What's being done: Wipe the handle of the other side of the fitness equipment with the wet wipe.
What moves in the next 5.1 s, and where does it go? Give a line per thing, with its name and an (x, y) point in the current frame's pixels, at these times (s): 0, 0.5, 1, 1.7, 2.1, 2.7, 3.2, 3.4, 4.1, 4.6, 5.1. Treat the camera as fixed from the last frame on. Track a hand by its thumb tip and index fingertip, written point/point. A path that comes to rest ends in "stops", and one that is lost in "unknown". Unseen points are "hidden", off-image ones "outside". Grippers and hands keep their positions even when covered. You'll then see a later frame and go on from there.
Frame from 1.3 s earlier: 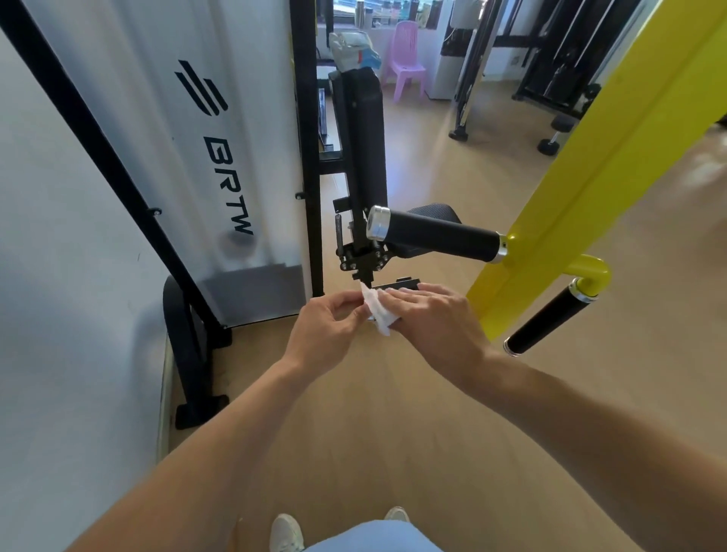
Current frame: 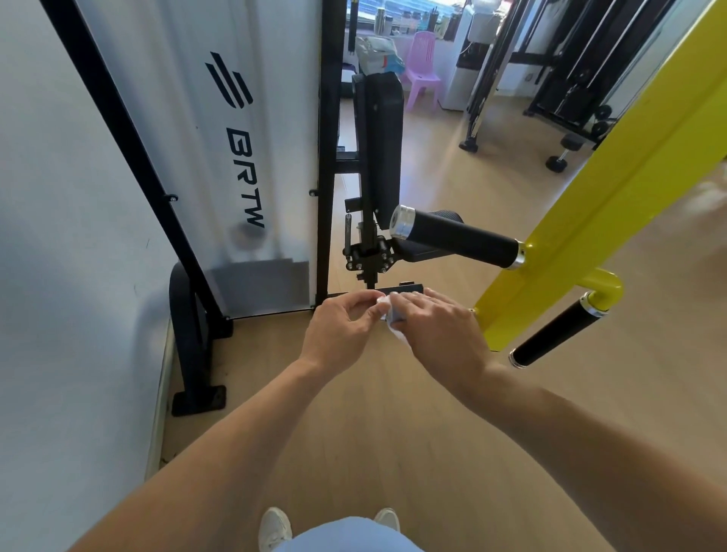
white wet wipe: (392, 314) (392, 317) (381, 318) (466, 269) (434, 193) (428, 236) (454, 248) (437, 249) (483, 236) (446, 230) (404, 221)
left hand: (386, 302)/(386, 295) (386, 309)/(387, 298) (381, 311)/(386, 300) (378, 248)/(380, 239) (407, 205)/(410, 190) (407, 215)/(413, 202) (410, 218)/(419, 204) (412, 219)/(420, 207) (409, 213)/(412, 202) (408, 213)/(411, 202) (400, 216)/(405, 204)
right hand: (397, 328)/(399, 311) (398, 338)/(399, 306) (386, 339)/(385, 312) (446, 247)/(458, 258) (435, 199)/(431, 199) (420, 226)/(414, 192) (440, 257)/(454, 231) (428, 242)/(435, 222) (510, 241)/(516, 225) (474, 221)/(466, 211) (393, 241)/(407, 209)

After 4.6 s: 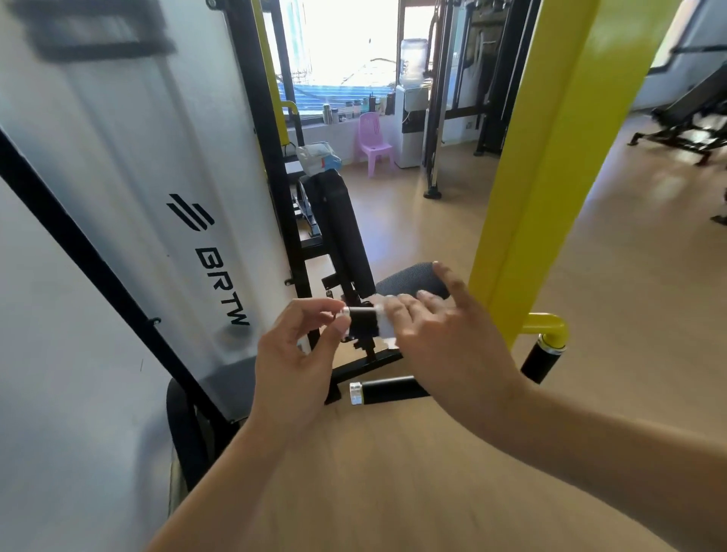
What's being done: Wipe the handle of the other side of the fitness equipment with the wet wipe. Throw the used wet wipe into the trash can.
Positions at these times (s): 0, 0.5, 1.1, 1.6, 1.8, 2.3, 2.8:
white wet wipe: (385, 321) (345, 322) (342, 314) (423, 356) (370, 481) outside outside
left hand: (344, 317)/(343, 307) (337, 320)/(338, 310) (335, 315)/(340, 311) (340, 376)/(335, 368) (308, 468)/(318, 465) outside outside
right hand: (405, 309)/(400, 297) (339, 343)/(345, 310) (364, 318)/(350, 303) (448, 339)/(425, 339) (373, 479)/(360, 481) outside outside

